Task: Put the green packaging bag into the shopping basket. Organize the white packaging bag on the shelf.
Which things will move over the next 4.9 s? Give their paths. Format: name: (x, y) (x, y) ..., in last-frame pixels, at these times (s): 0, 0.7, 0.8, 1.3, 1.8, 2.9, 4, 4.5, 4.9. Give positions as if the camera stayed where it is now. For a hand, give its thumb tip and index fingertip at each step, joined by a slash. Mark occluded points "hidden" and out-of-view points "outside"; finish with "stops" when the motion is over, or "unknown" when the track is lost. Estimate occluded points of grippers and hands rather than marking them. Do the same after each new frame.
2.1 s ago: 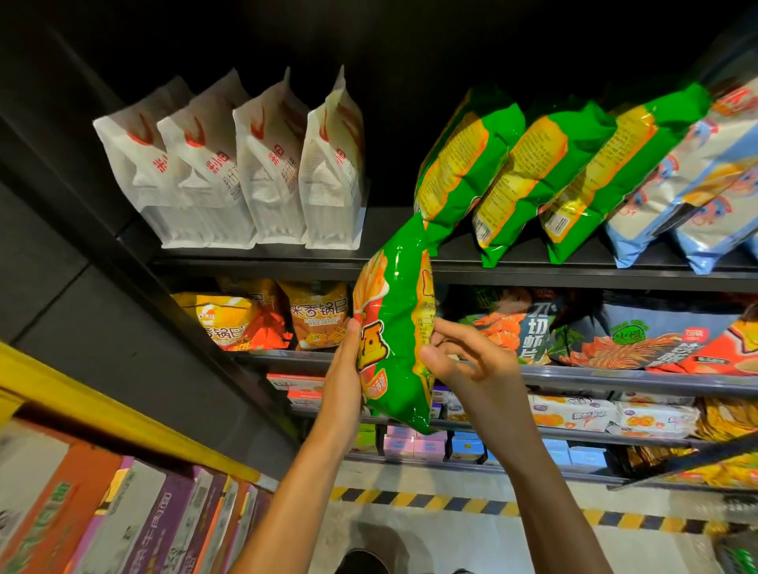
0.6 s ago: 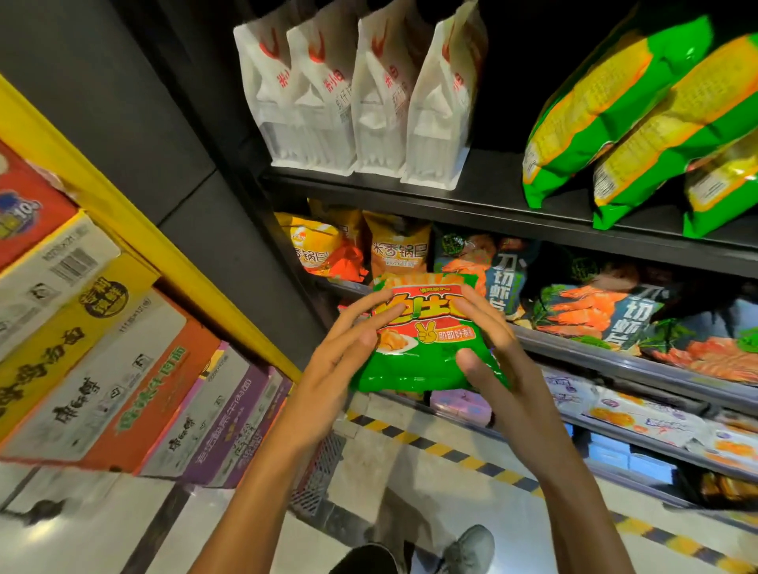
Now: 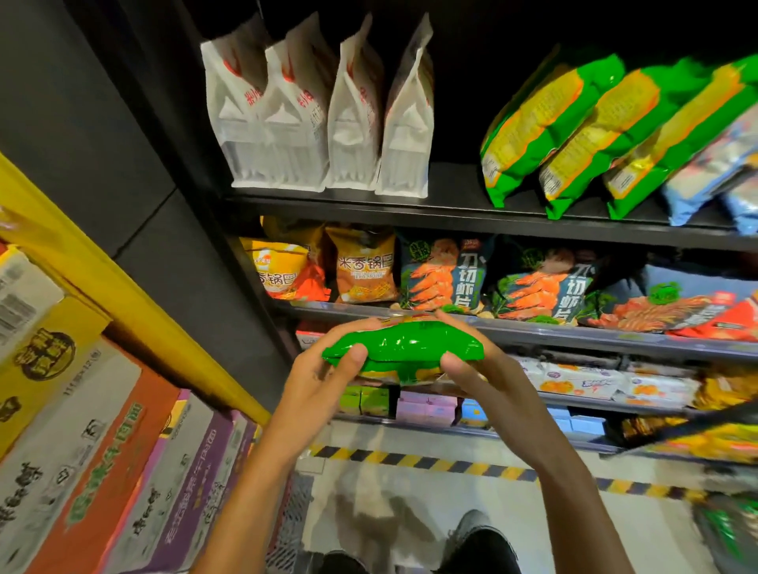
green snack bag: (404, 350) (410, 332) (409, 326) (396, 296) (402, 262) (490, 102) (492, 108) (485, 122) (485, 122)
white shrimp cracker bag: (407, 121) (407, 121) (407, 121) (407, 121) (407, 121) (407, 121) (407, 121) (407, 121) (407, 101)
left hand: (368, 341)/(380, 325) (360, 302)/(388, 294) (353, 297)/(384, 288) (361, 320)/(385, 302) (387, 300)/(371, 261) (504, 146)/(461, 86) (482, 169)/(474, 102) (375, 112)/(379, 78) (359, 125)/(369, 103)
right hand: (441, 358)/(434, 315) (454, 306)/(440, 344) (471, 302)/(433, 306) (437, 315)/(432, 283) (453, 317)/(452, 267) (525, 138)/(582, 73) (529, 142)/(590, 81) (427, 96)/(487, 36) (377, 117)/(429, 88)

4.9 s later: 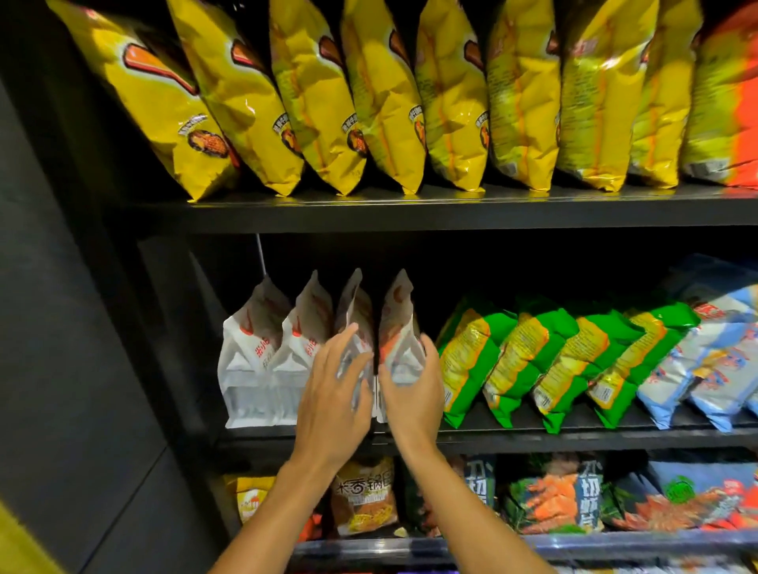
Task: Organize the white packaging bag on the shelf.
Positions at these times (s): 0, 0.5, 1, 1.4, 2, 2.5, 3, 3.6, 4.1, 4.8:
white shrimp cracker bag: (400, 337) (422, 379) (403, 473) outside outside outside outside outside outside outside
left hand: (367, 377)/(373, 354) (406, 407)/(401, 371) (417, 519)/(358, 465) outside/(400, 567) outside outside outside outside outside outside
right hand: (380, 361)/(421, 333) (406, 410)/(444, 372) outside/(497, 468) (575, 537)/(545, 453) outside/(583, 551) outside outside outside outside outside

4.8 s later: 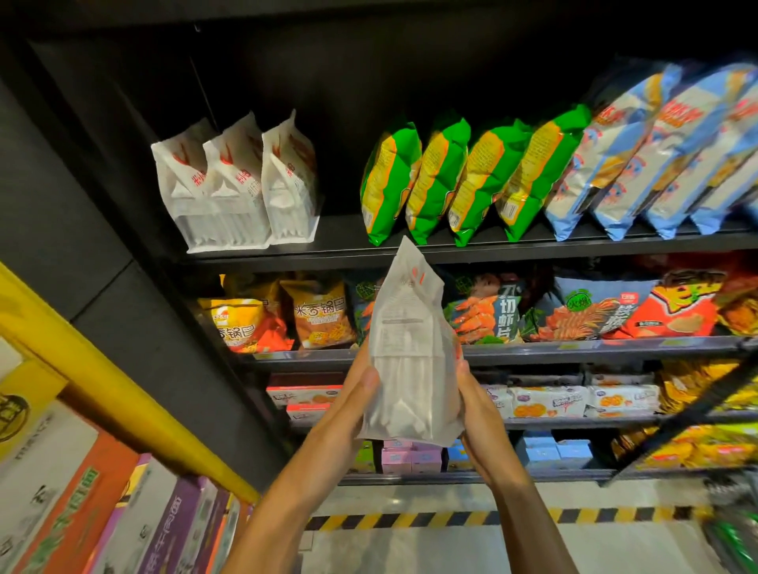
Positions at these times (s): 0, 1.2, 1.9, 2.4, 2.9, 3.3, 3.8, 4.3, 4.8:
white shrimp cracker bag: (411, 353) (356, 365) (385, 353) (396, 387) (394, 378) (390, 410) (386, 354) (309, 259) (316, 182)
left hand: (382, 374)/(386, 329) (302, 356)/(323, 350) (332, 384)/(312, 335) (328, 391)/(318, 342) (314, 404)/(322, 349) (318, 382)/(335, 370) (333, 407)/(300, 331) (277, 291)/(263, 264) (328, 249)/(282, 185)
right hand: (458, 365)/(436, 353) (404, 363)/(373, 350) (445, 363)/(434, 355) (464, 365)/(450, 344) (450, 386)/(448, 343) (444, 362)/(430, 360) (451, 377)/(456, 333) (377, 266)/(384, 221) (284, 218)/(326, 138)

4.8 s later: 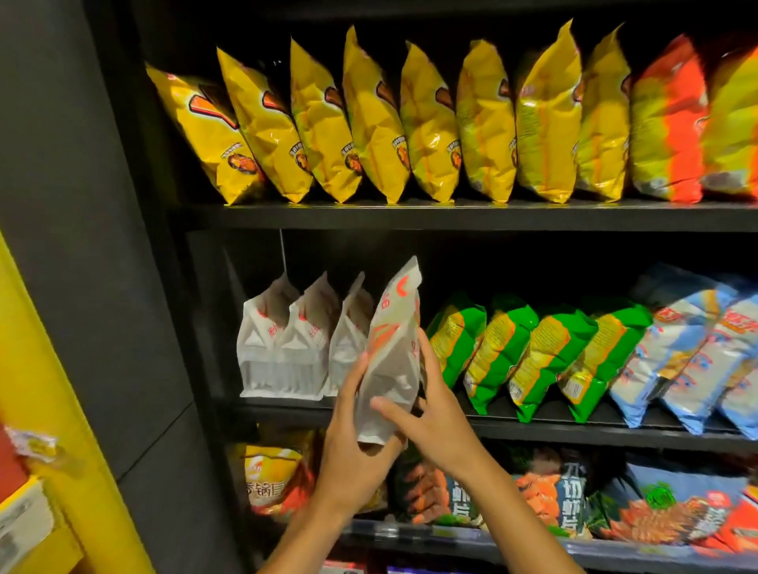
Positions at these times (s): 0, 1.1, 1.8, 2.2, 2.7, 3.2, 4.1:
green snack bag: (456, 338) (456, 338) (445, 350) stops
white shrimp cracker bag: (391, 353) (388, 334) (392, 347) stops
white shrimp cracker bag: (351, 331) (351, 331) (351, 331) (360, 335) (308, 374) (291, 468) (347, 567)
left hand: (402, 429)/(366, 361) (370, 356)/(369, 323) (378, 360)/(350, 320) (370, 360)/(344, 321) (287, 375)/(258, 341) (219, 466)/(191, 423) (273, 515)/(280, 489)
right hand: (371, 401)/(415, 326) (383, 368)/(382, 325) (476, 329)/(466, 303) (453, 342)/(465, 309) (414, 384)/(415, 352) (353, 439)/(364, 385) (374, 515)/(381, 486)

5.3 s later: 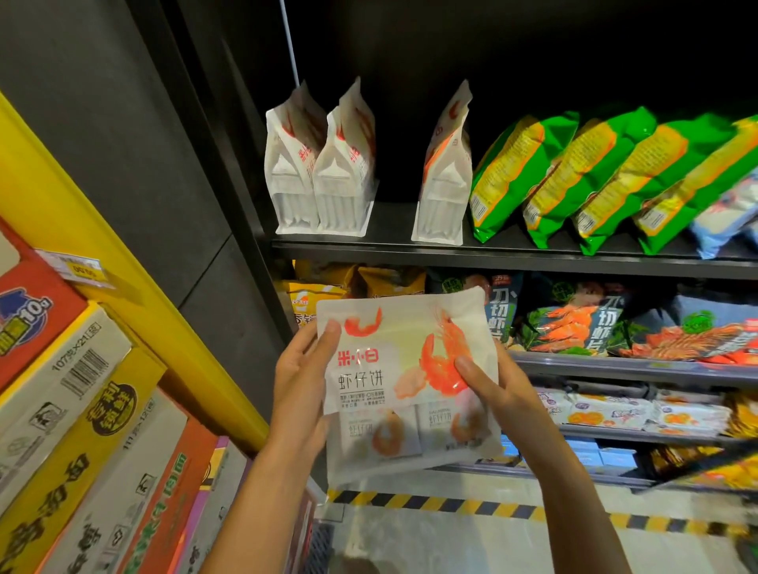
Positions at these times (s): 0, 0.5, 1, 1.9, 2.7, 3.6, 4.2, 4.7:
white shrimp cracker bag: (409, 385) (422, 368) (422, 368) (385, 346) (398, 342) (403, 363) (345, 208) (391, 169)
left hand: (337, 329)/(347, 317) (378, 345)/(411, 334) (387, 348)/(414, 343) (341, 364)/(362, 364) (336, 363)/(345, 347) (344, 375)/(340, 343) (337, 267)/(290, 223) (403, 241)/(350, 168)
right hand: (457, 359)/(454, 329) (472, 344)/(453, 335) (450, 347)/(436, 345) (428, 336)/(424, 289) (460, 366)/(436, 342) (452, 412)/(435, 374) (424, 244)/(448, 190) (368, 200)/(408, 131)

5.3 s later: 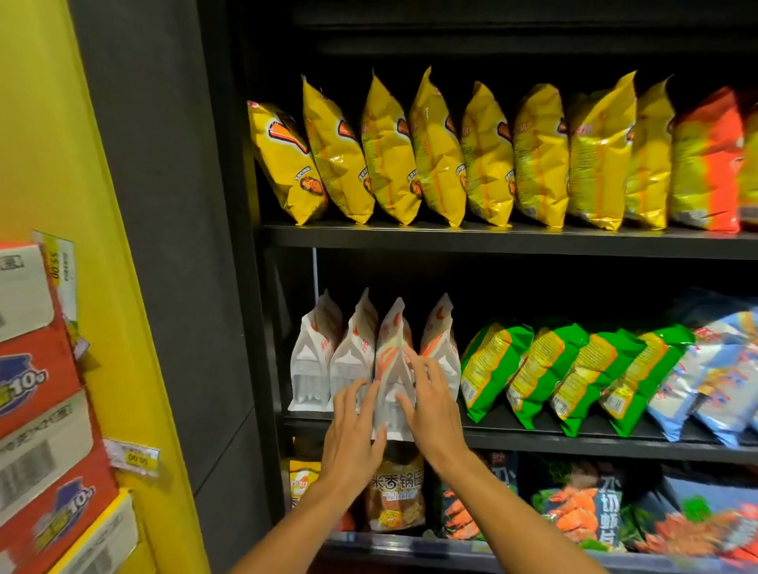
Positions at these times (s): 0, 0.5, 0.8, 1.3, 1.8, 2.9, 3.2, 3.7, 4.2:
white shrimp cracker bag: (393, 367) (397, 346) stops
white shrimp cracker bag: (353, 349) (353, 349) (355, 332) (348, 362) (299, 421) outside outside outside outside
left hand: (386, 425)/(379, 377) (372, 381)/(369, 338) (370, 374)/(354, 335) (370, 394)/(316, 364) (293, 442)/(243, 413) (343, 569)/(346, 543) outside/(345, 545) outside outside
right hand: (400, 391)/(404, 346) (378, 387)/(390, 342) (374, 390)/(387, 341) (378, 396)/(379, 349) (373, 402)/(382, 362) (452, 526)/(437, 514) (464, 555)/(458, 546) (473, 572)/outside (480, 571)/outside

